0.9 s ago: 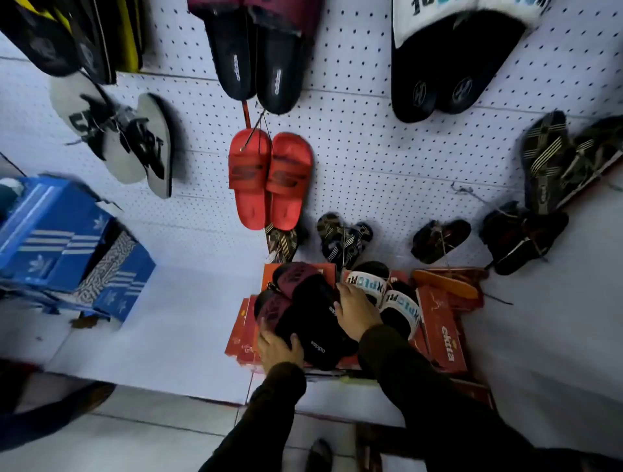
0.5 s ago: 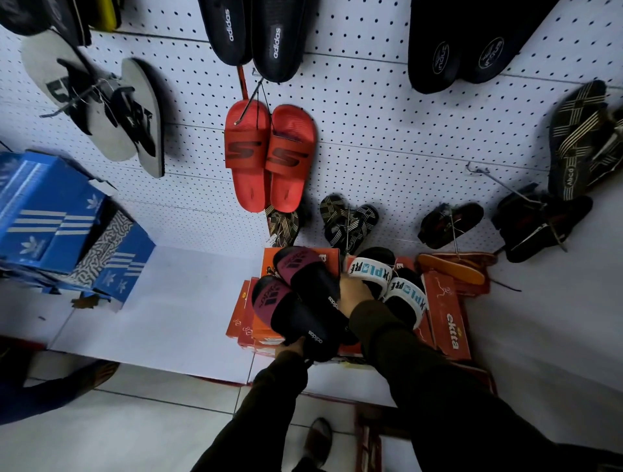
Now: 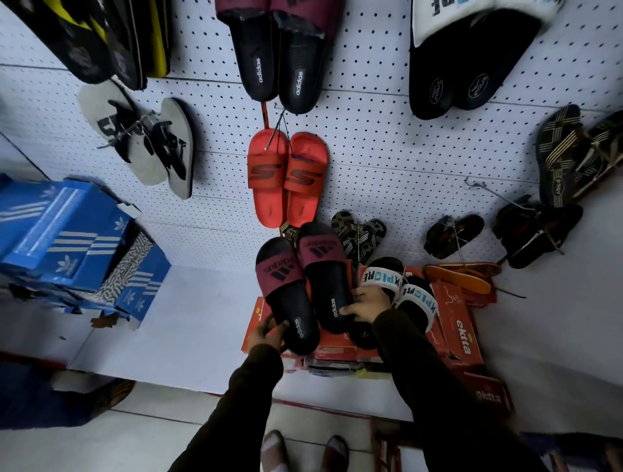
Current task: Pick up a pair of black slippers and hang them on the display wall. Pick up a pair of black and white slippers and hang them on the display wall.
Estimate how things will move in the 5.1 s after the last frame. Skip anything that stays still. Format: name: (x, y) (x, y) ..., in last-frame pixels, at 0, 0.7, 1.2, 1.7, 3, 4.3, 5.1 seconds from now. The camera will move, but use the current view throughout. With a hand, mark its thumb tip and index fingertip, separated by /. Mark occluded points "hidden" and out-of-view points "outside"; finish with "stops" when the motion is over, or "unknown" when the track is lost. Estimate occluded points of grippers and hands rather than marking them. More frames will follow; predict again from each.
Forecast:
pair of black slides with maroon straps: (306, 285) (286, 110) outside (264, 41) (262, 36) stops
pair of black slides with white Explore straps: (397, 300) (397, 300) (397, 300) (397, 300) (401, 309) (545, 62) (527, 24)
left hand: (288, 325)/(277, 315) (244, 174)/(228, 152) (187, 43)/(162, 14) (224, 93)/(209, 69) (374, 323)/(359, 322) (434, 144)/(423, 134) (443, 93)/(418, 74)
right hand: (340, 316)/(345, 303) (328, 178)/(345, 150) (312, 69)/(335, 41) (303, 122)/(321, 102) (415, 350)/(416, 336) (537, 172)/(560, 138) (541, 98)/(573, 74)

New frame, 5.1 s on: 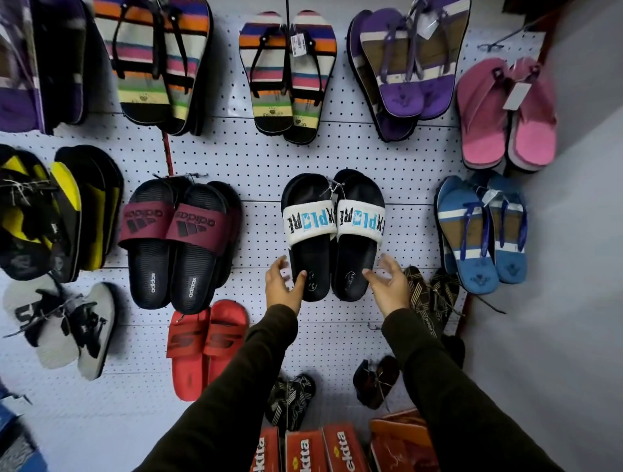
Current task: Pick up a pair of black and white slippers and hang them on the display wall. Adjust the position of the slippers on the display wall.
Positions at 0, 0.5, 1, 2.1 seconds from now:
pair of black slides with white Explore straps: (334, 236) (330, 227) (328, 228) (316, 228)
left hand: (303, 272)/(288, 260) (315, 249)/(318, 209) (301, 244)/(293, 212) (166, 241)/(156, 214)
right hand: (366, 271)/(381, 255) (350, 241)/(355, 209) (332, 237)/(346, 209) (188, 246)/(196, 215)

